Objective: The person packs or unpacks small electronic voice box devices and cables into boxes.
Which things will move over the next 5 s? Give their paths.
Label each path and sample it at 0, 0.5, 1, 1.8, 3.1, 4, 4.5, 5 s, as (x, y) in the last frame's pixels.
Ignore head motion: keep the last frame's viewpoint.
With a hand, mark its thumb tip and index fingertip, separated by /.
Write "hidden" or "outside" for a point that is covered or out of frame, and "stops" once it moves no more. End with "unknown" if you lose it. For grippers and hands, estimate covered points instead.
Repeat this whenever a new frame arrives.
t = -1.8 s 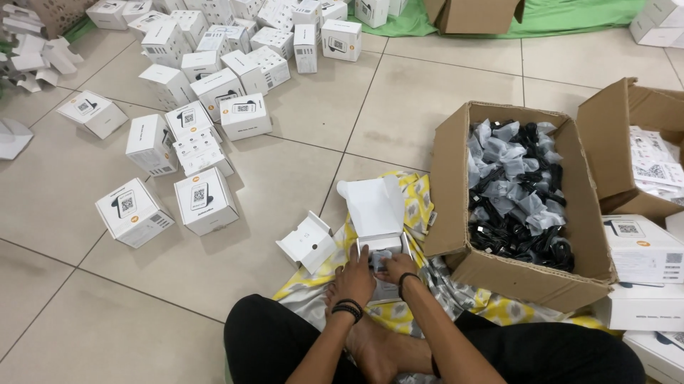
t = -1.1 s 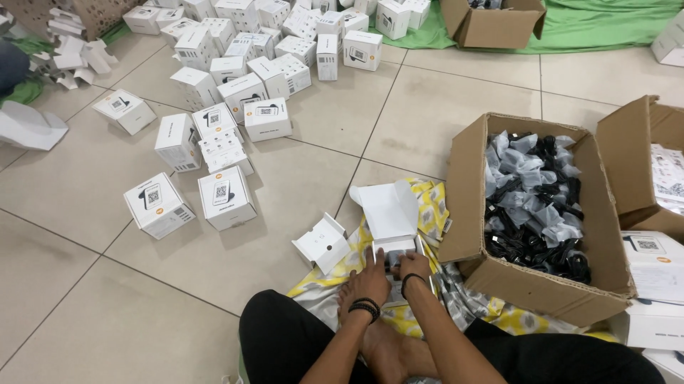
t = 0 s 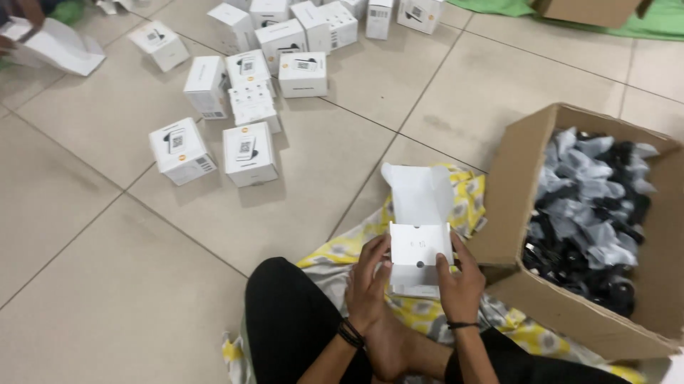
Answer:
white voice box carton: (420, 240) (420, 240) (441, 251) (443, 250) (442, 275) (461, 279) (464, 277) outside
white cardboard insert: (419, 252) (435, 261) (432, 258) (432, 255) hidden hidden hidden hidden
left hand: (390, 263)/(387, 237) (407, 264)/(409, 246) (413, 272)/(409, 248) (402, 198)/(410, 197) (421, 262)/(400, 243) (423, 248)/(430, 240) (430, 284)/(418, 253) outside
right hand: (443, 255)/(457, 232) (455, 268)/(463, 243) (449, 278)/(459, 250) (486, 206)/(464, 206) (462, 273)/(463, 257) (501, 268)/(480, 254) (473, 288)/(484, 263) outside

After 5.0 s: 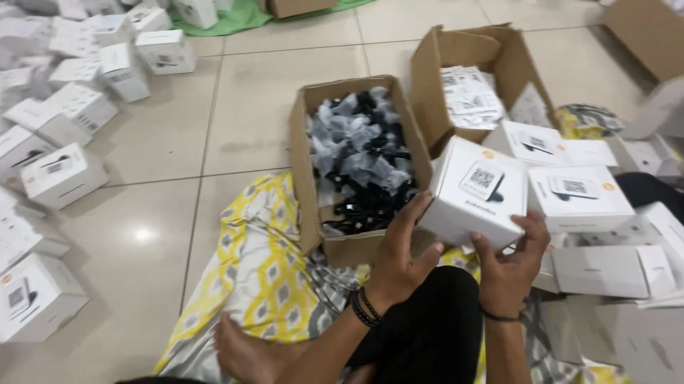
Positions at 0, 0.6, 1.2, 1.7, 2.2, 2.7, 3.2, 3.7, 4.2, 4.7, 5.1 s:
white voice box carton: (478, 194) (541, 171) stops
white voice box carton: hidden hidden hidden hidden outside (238, 254) (260, 259) (264, 268) (277, 273) (253, 261) (258, 261)
left hand: (437, 243)/(420, 197) (306, 302)/(299, 278) unknown
right hand: (473, 234)/(514, 218) (353, 250)/(361, 230) (242, 288)/(238, 298) (234, 293)/(230, 303) (195, 328)/(191, 317) (290, 274)/(288, 267) (287, 282)/(292, 262) (308, 305)/(305, 306) (301, 306)/(301, 304) (274, 301)/(277, 292) (272, 300)/(275, 290)

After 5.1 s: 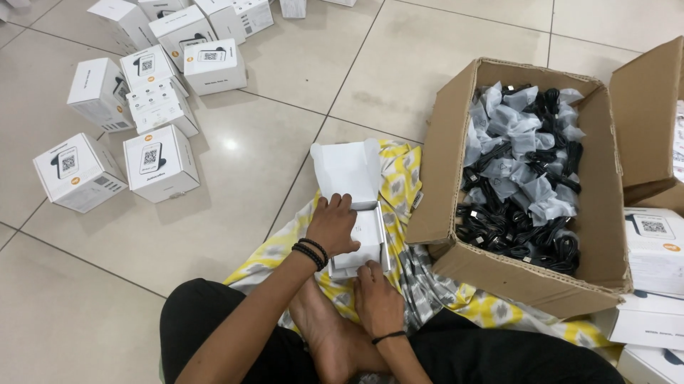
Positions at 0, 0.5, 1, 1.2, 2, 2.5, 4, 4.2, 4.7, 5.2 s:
white cardboard insert: (358, 237) (356, 191) (274, 205) (272, 210) stops
plastic-wrapped power adapter: hidden hidden hidden hidden (554, 173) (463, 191) (361, 235) (360, 231) (363, 226) (365, 235)
coiled black USB cable: hidden hidden hidden (509, 216) (562, 228) (564, 227) (348, 236) (348, 234) (353, 233) (373, 234)
left hand: (353, 245)/(344, 229) (345, 217)/(333, 183) (280, 224)/(258, 210) (336, 231)/(325, 209) (548, 188)/(557, 183) (476, 213)/(465, 204) (340, 242)/(341, 219) (342, 245)/(340, 218) (344, 244)/(340, 217) (305, 241)/(281, 215)
right hand: (356, 281)/(363, 273) (357, 281)/(363, 272) (429, 246)/(436, 238) (508, 219)/(504, 209) (559, 221)/(569, 220) (555, 223)/(567, 219) (363, 233)/(362, 238) (364, 227)/(361, 235) (368, 220)/(365, 228) (327, 217)/(332, 203)

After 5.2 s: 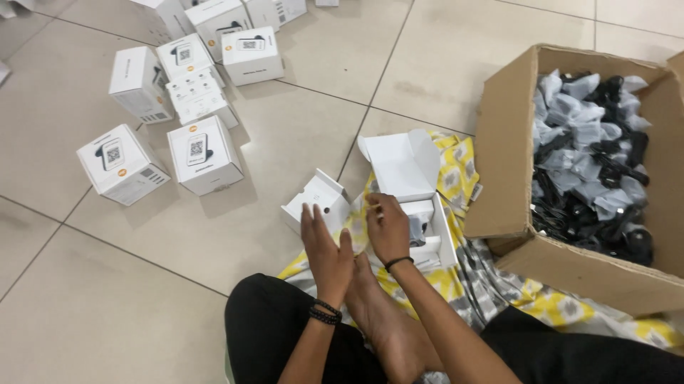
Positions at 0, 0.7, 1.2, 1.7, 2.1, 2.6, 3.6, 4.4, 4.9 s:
white voice box carton: (421, 226) (421, 226) (421, 226) (413, 221) (407, 218) (415, 221) (420, 247) (444, 234) (436, 243)
white cardboard insert: (317, 204) (413, 226) (412, 229) (415, 223) (395, 223) (407, 226) hidden hidden hidden
left hand: (355, 234)/(330, 207) (384, 242)/(378, 214) (390, 242)/(383, 224) (435, 237)/(439, 203) (423, 237)/(426, 210) (368, 178)/(357, 172) (393, 237)/(377, 218) (383, 230)/(386, 208) (408, 260)/(382, 228)
right hand: (374, 209)/(379, 195) (444, 228)/(449, 211) (441, 236)/(446, 219) (432, 245)/(442, 220) (427, 257)/(434, 224) (439, 164)/(425, 167) (442, 237)/(440, 228) (495, 234)/(464, 214) (455, 249)/(455, 220)

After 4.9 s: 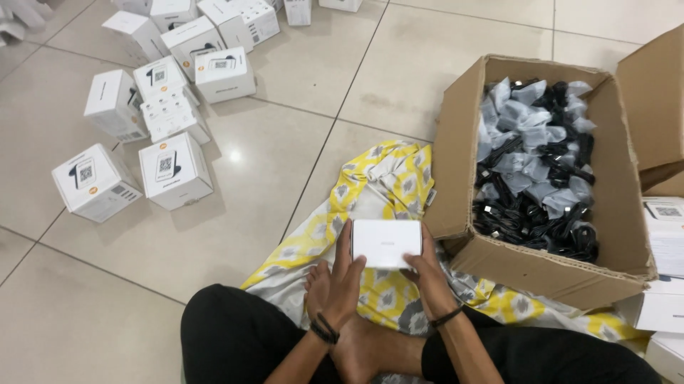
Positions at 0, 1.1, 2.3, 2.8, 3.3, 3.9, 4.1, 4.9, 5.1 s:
white voice box carton: hidden hidden hidden (110, 300) (101, 313) (358, 221) (404, 225) (394, 232) (402, 239)
left hand: (368, 261)/(347, 231) (512, 290)/(515, 250) (163, 306)/(150, 288) (152, 311)/(93, 309) (89, 335)/(68, 343) (322, 239)/(295, 206) (404, 296)/(409, 254) (392, 290)/(400, 263) (390, 295)/(400, 273)

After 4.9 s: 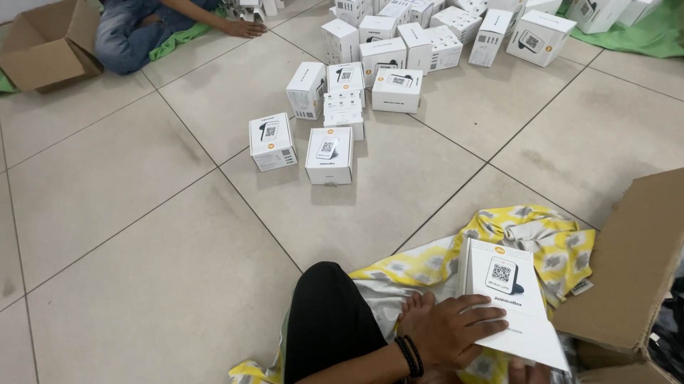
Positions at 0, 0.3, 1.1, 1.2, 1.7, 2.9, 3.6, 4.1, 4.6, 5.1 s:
white voice box carton: (504, 290) (505, 302) (495, 292) (492, 295) (489, 294) (494, 290) stops
white cardboard insert: hidden hidden (497, 293) (497, 293) (499, 294) (411, 234) stops
plastic-wrapped power adapter: hidden hidden hidden hidden hidden hidden hidden hidden outside (586, 292)
coiled black USB cable: hidden hidden hidden hidden hidden hidden (638, 311) outside outside outside
left hand: (484, 349)/(503, 324) (484, 352)/(502, 335) (512, 247)/(526, 235) (498, 273)/(505, 263) (485, 297)/(487, 275) (458, 282)/(459, 259) (584, 342)/(594, 331) outside outside (591, 296)/(599, 272)

